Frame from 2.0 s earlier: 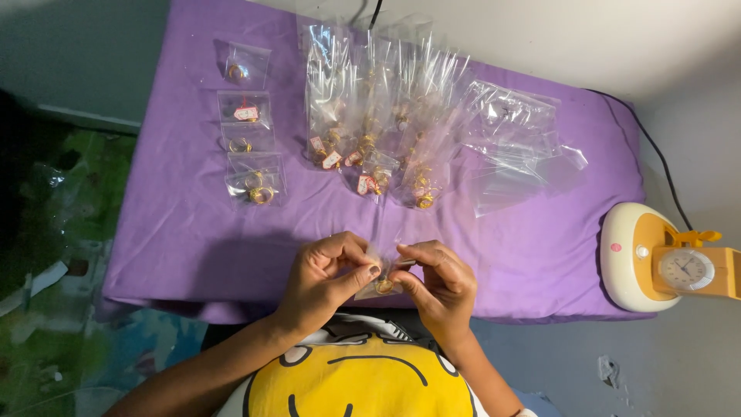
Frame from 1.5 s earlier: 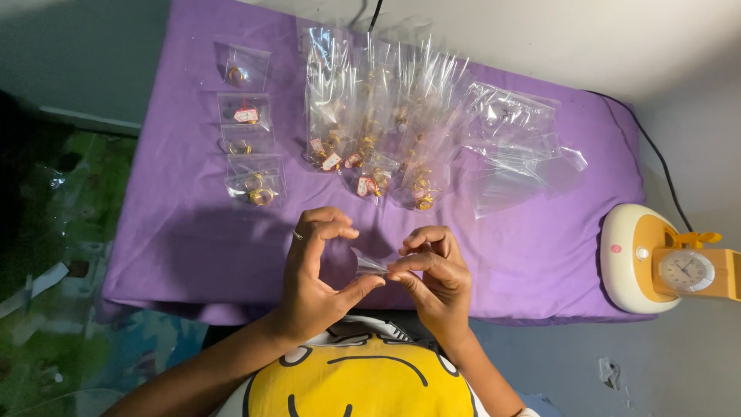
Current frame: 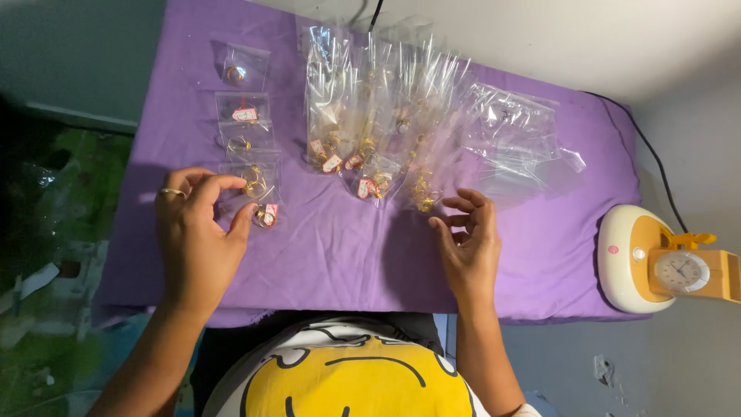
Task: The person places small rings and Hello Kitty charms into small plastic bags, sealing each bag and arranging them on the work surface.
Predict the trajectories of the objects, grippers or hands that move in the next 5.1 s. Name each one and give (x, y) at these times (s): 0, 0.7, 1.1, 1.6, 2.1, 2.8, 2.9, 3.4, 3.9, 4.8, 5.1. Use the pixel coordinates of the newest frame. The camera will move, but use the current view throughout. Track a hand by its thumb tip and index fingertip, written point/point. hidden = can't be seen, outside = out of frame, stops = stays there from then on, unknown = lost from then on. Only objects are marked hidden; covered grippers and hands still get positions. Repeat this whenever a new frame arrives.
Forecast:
clear bag with gold ring: (424, 203) (389, 257) (392, 271) (380, 253) (360, 276) (284, 234) (287, 236) (280, 238) stops
clear bag with gold ring and tag: hidden (425, 193) (425, 193) (425, 193) (425, 193) (425, 193) (425, 193) (431, 209) (395, 257) (396, 256) (381, 248)
left hand: (250, 209)/(240, 188) (384, 256)/(379, 246) (382, 260)/(387, 256) (380, 262)/(374, 261) (352, 274)/(345, 271) (270, 233)/(251, 226) (273, 238)/(257, 234) (306, 247)/(298, 246) (384, 249)/(381, 246) (380, 255)/(381, 256) (379, 258)/(366, 254)
right hand: (437, 218)/(464, 196) (398, 263)/(420, 215) (400, 269)/(419, 258) (388, 267)/(398, 252) (373, 278)/(373, 261) (404, 242)/(402, 238) (415, 236)/(415, 228) (430, 217)/(444, 210) (405, 253)/(409, 250) (398, 260)/(407, 238) (395, 260)/(399, 253)

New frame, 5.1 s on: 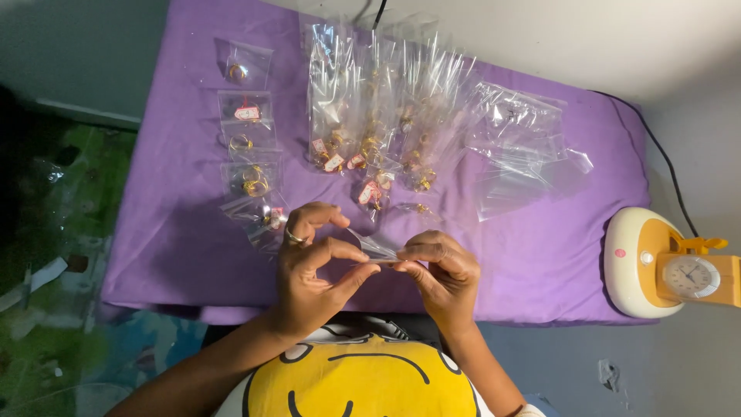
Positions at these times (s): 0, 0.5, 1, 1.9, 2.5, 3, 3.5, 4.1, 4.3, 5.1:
clear bag with gold ring and tag: (380, 251) (350, 273) (287, 251) (296, 267) stops
clear bag with gold ring: (420, 210) (420, 210) (420, 210) (420, 210) (444, 226) (442, 224) (442, 224) (408, 277) (397, 292) (383, 268)
left hand: (378, 261)/(365, 257) (338, 272)/(331, 270) (279, 251)/(259, 251) (280, 255)/(268, 249) (297, 260)/(272, 253) (305, 265)/(273, 254) (336, 271)/(325, 263) (396, 281)/(396, 231) (396, 271)/(393, 260) (383, 259)/(384, 261)
right hand: (395, 263)/(400, 256) (374, 275)/(371, 263) (388, 266)/(384, 261) (430, 251)/(435, 263) (457, 235)/(460, 250) (469, 229)/(470, 247) (464, 230)/(475, 254) (444, 258)/(486, 253) (427, 265)/(465, 241) (400, 259)/(402, 260)

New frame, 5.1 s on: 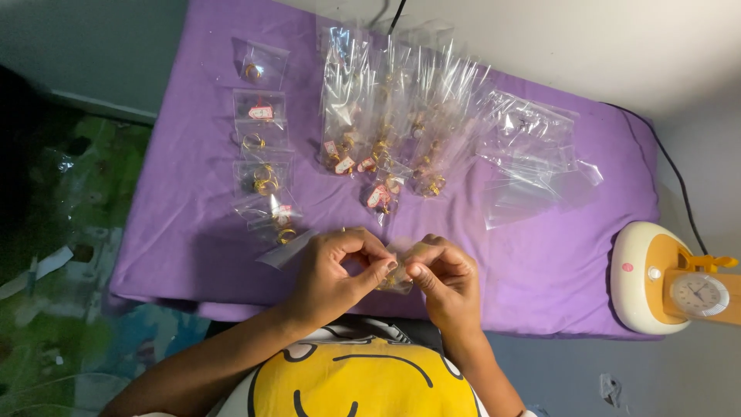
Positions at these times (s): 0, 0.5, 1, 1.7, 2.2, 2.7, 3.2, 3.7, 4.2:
clear bag with gold ring: (397, 273) (403, 268) (403, 261) (398, 271) (406, 289) (196, 223) (174, 155) (206, 79) (213, 82)
left hand: (391, 263)/(392, 265) (395, 265)/(392, 265) (400, 268)/(394, 270) (404, 280)/(395, 276) (402, 289)/(387, 294) (173, 207)/(157, 212) (157, 131)/(140, 134) (197, 58)/(173, 47) (203, 59)/(194, 60)
right hand: (407, 264)/(409, 265) (421, 269)/(470, 251) (399, 276)/(418, 244) (409, 276)/(412, 261) (412, 290)/(410, 277) (427, 264)/(425, 258) (426, 264)/(423, 262) (427, 262)/(420, 261) (425, 259)/(420, 256)

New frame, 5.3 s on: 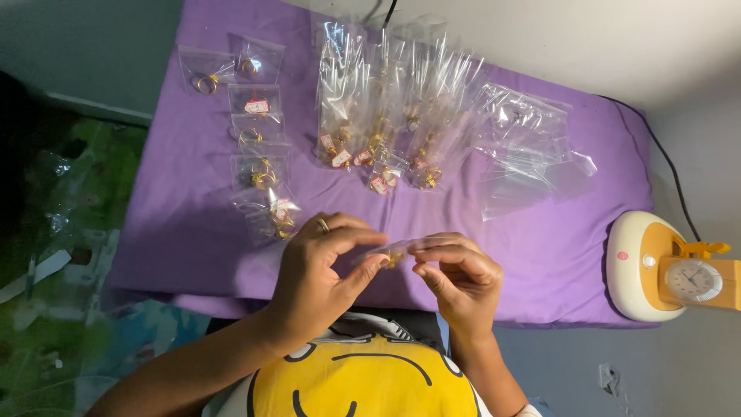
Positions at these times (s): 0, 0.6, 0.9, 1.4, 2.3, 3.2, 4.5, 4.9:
clear bag with gold ring and tag: (394, 255) (399, 267) (388, 277) (179, 129) (206, 116) (200, 127) stops
clear bag with gold ring: (430, 178) (430, 178) (430, 178) (430, 178) (430, 178) (429, 203) (388, 271) (393, 277)
left hand: (387, 257)/(385, 241) (399, 273)/(390, 272) (397, 290)/(377, 246) (167, 109)/(149, 111) (193, 107)/(179, 102) (291, 217)/(289, 208) (389, 272)/(382, 273) (387, 279)/(377, 280)
right hand: (418, 268)/(420, 261) (412, 277)/(417, 260) (417, 279)/(413, 275) (418, 271)/(412, 258) (438, 216)/(443, 193) (443, 227)/(444, 218) (409, 268)/(404, 254) (413, 275)/(403, 270)

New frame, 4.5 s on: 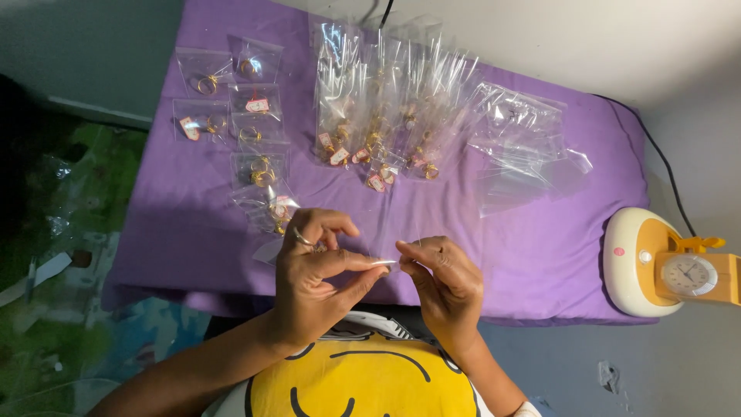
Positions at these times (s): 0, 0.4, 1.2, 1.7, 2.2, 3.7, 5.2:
clear bag with gold ring: (386, 263) (391, 268) (197, 159) stops
clear bag with gold ring: (430, 170) (430, 170) (430, 170) (430, 170) (430, 170) (399, 265) (200, 176)
left hand: (386, 264)/(380, 264) (384, 271)/(375, 271) (170, 147)/(153, 147) (170, 154)/(172, 148) (169, 159)/(179, 148) (394, 260)/(394, 263) (186, 176)/(152, 167)
right hand: (406, 260)/(401, 246) (410, 266)/(400, 263) (414, 257)/(412, 245) (422, 249)/(412, 247) (433, 233)/(424, 231) (406, 270)/(412, 251) (403, 251)/(403, 240)

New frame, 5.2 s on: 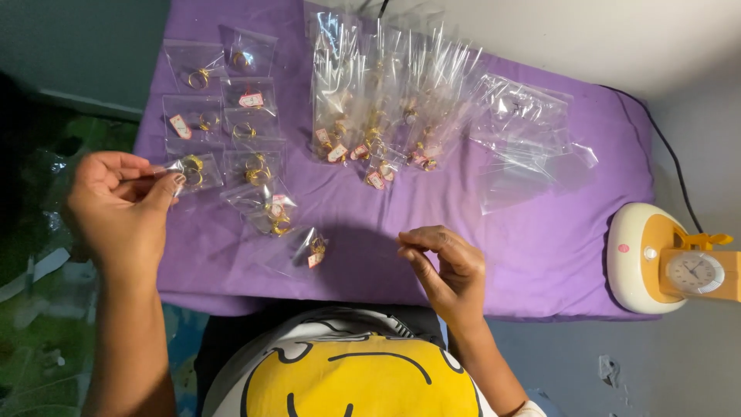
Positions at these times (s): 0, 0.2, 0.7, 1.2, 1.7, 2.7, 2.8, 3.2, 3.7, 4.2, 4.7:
clear bag with gold ring: hidden hidden (426, 165) (426, 213) (412, 256) (395, 266) (373, 250) (209, 200) (220, 212) stops
clear bag with gold ring: hidden hidden hidden hidden hidden hidden hidden hidden (437, 155) (465, 189) (421, 243)
left hand: (178, 174)/(142, 165) (182, 178)/(161, 171) (175, 181)/(155, 159) (388, 240)/(388, 199) (407, 254)/(404, 253) (398, 276)/(375, 263) (365, 261)/(342, 254) (192, 203)/(156, 190) (200, 209)/(179, 175) (270, 220)/(248, 199) (414, 251)/(412, 248)
right hand: (403, 252)/(403, 241) (430, 216)/(428, 207) (440, 184)/(442, 163) (442, 231)/(450, 229) (409, 264)/(419, 243) (409, 271)/(410, 264) (416, 261)/(415, 249) (454, 188)/(461, 159) (456, 183)/(453, 168) (485, 195)/(507, 200) (429, 253)/(473, 241)

